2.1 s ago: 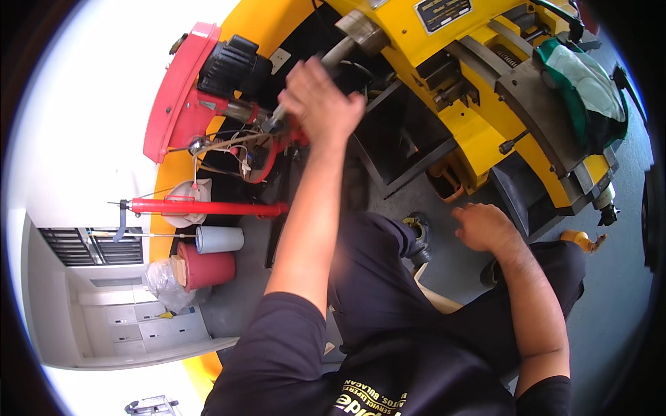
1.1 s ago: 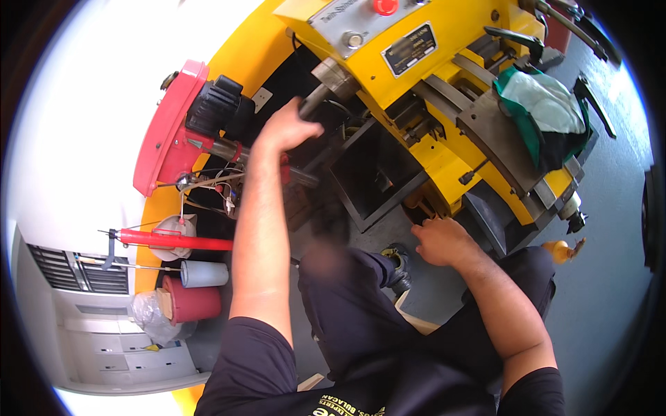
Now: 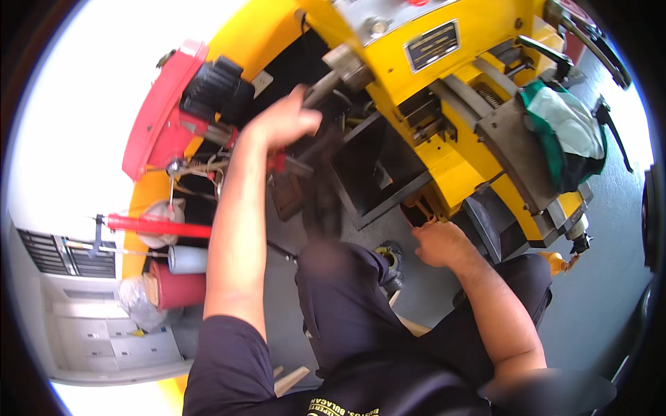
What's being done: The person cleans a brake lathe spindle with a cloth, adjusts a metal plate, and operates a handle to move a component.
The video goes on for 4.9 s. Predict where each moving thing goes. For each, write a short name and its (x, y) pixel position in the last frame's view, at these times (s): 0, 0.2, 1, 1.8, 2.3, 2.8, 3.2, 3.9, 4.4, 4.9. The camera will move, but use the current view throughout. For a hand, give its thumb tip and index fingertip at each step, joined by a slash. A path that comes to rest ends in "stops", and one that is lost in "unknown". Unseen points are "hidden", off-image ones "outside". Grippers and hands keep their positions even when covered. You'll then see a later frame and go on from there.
dark gray sandpaper sheet: (308, 99) (295, 104) (318, 84) (322, 80) (295, 105) hidden hidden hidden hidden hidden
left hand: (312, 122)/(307, 95) (300, 120)/(289, 95) (311, 85)/(307, 84) (317, 81)/(314, 87) (299, 93)/(300, 103) (322, 76)/(326, 89) (324, 83)/(323, 87) (321, 93)/(311, 94) (336, 90)/(323, 85) (335, 88)/(322, 84)
right hand: (419, 249)/(418, 236) (421, 249)/(419, 236) (428, 256)/(420, 244) (424, 254)/(415, 244) (424, 252)/(419, 241) (372, 226)/(362, 211) (335, 74)/(315, 64) (302, 40)/(288, 21) (306, 23)/outside (301, 24)/(290, 1)

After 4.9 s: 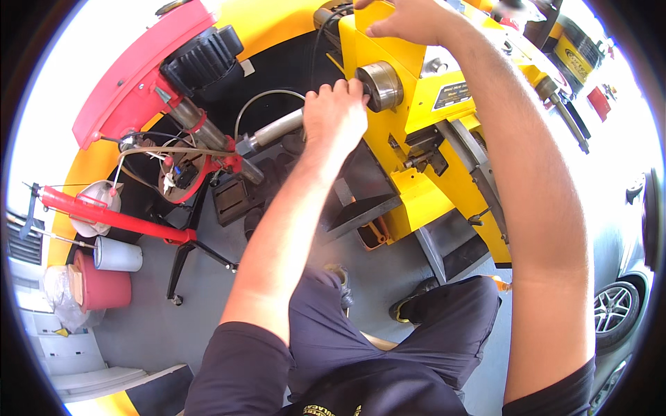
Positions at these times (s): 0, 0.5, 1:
left hand: (361, 101)/(349, 93) (364, 93)/(348, 98) (339, 89)/(336, 115)
right hand: (376, 32)/(369, 4) (383, 32)/(371, 2) (384, 18)/outside

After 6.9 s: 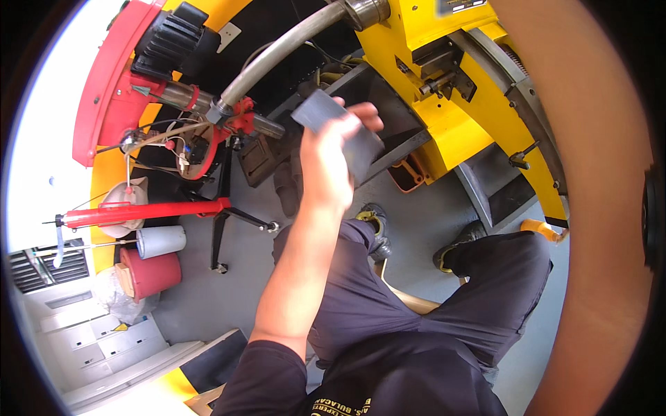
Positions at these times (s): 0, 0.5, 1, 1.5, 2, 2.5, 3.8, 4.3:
dark gray sandpaper sheet: (338, 133) (320, 30) (343, 26) (295, 30) (354, 3) (344, 16) (356, 11) (359, 13)
left hand: (338, 116)/(336, 100) (334, 64)/(298, 11) (344, 56)/(321, 23) (296, 48)/(284, 18) (365, 33)/outside (335, 36)/outside (350, 39)/(373, 3) (346, 38)/(377, 2)

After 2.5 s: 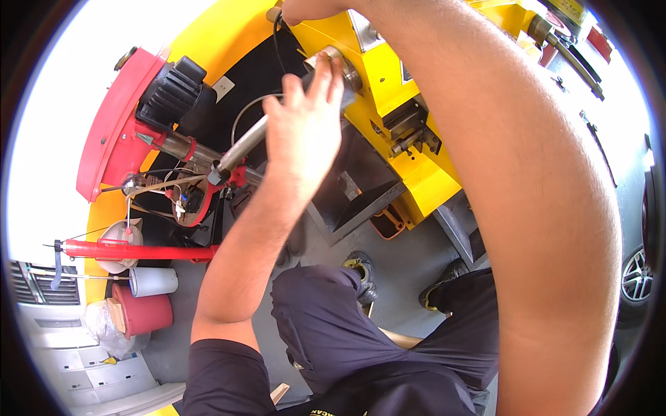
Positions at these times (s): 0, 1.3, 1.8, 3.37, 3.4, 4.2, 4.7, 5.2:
dark gray sandpaper sheet: (325, 88) (335, 82) (338, 85) (334, 89) (335, 86) (326, 84) (314, 85) (306, 81)
left hand: (317, 107)/(331, 60) (330, 108)/(349, 75) (327, 108)/(352, 75) (336, 108)/(343, 70) (338, 107)/(341, 67) (332, 81)/(318, 54) (327, 80)/(307, 52) (322, 80)/(300, 54)
right hand: (301, 4)/outside (304, 15)/outside (305, 15)/outside (308, 6)/outside (310, 5)/outside (350, 146)/(341, 109) (364, 154)/(353, 114) (346, 157)/(347, 116)

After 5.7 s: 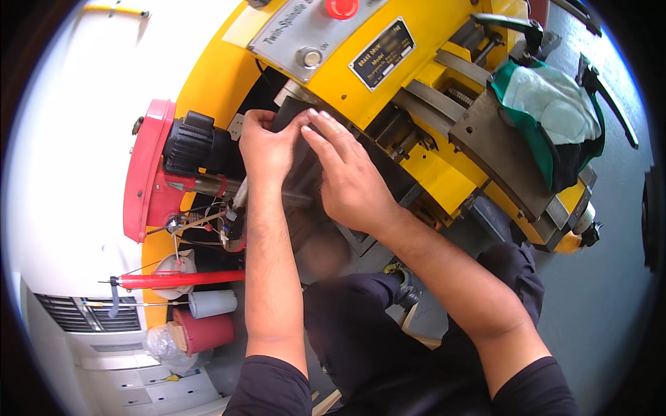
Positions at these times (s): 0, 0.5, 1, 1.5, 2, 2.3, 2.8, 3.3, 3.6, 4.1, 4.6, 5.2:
dark gray sandpaper sheet: (291, 116) (307, 153) (292, 117) (303, 121) (302, 125) (303, 120) (302, 123) (314, 138) (305, 120) stops
left hand: (303, 109)/(269, 115) (306, 155)/(292, 152) (281, 165)/(282, 158) (279, 126)/(277, 127) (279, 114)/(283, 130) (278, 113)/(283, 128) (281, 114)/(285, 129) (280, 110)/(286, 127) (271, 105)/(280, 126) (283, 107)/(287, 126) (272, 104)/(284, 130) (268, 104)/(286, 127)
right hand: (331, 171)/(313, 128) (328, 206)/(313, 143) (319, 135)/(294, 109) (326, 147)/(310, 116) (323, 153)/(309, 116) (331, 149)/(310, 109) (334, 145)/(308, 107) (324, 151)/(317, 112) (331, 135)/(314, 102) (322, 142)/(310, 102) (322, 145)/(306, 105) (326, 139)/(306, 102)

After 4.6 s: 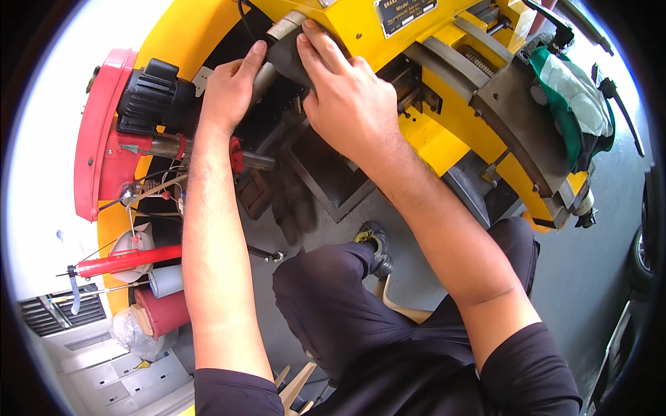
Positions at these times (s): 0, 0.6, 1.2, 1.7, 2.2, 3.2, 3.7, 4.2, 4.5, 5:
dark gray sandpaper sheet: (291, 58) (297, 59) (302, 52) (305, 62) (295, 48) (305, 62) (286, 43) (303, 59) (308, 61) (309, 65)
left hand: (257, 39)/(262, 73) (251, 38)/(265, 69) (264, 40)/(273, 67) (281, 67)/(274, 79) (282, 68)/(273, 73) (288, 81)/(274, 75) (290, 80)/(277, 75) (284, 79)/(270, 75) stops
right hand: (317, 87)/(304, 38) (322, 80)/(304, 35) (331, 73)/(306, 29) (333, 89)/(311, 40) (326, 80)/(307, 30) (333, 94)/(309, 40) (321, 76)/(298, 25) (332, 90)/(310, 34) (340, 91)/(312, 38) (337, 100)/(315, 41)

